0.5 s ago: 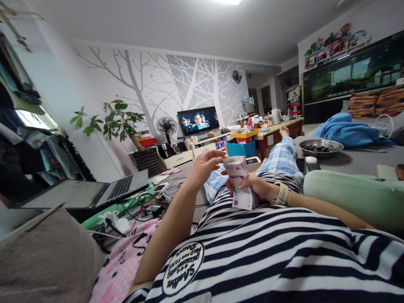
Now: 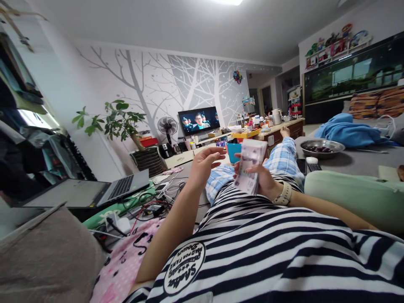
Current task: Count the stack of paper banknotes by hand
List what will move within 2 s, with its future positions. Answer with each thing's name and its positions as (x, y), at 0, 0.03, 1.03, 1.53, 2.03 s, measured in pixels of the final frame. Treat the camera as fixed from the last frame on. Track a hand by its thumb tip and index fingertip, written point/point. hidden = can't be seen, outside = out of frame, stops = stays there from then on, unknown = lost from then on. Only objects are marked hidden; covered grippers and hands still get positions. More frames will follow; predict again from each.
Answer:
stack of paper banknotes: (251, 166) (253, 164) (263, 155) (264, 159) (235, 161)
left hand: (220, 154)/(224, 151) (220, 154)/(224, 151) (239, 164)/(244, 167) (245, 172)/(247, 169) (220, 162)/(223, 157)
right hand: (246, 175)/(235, 162) (247, 172)/(238, 158) (257, 158)/(250, 146) (251, 164)/(249, 153) (265, 150)/(265, 137)

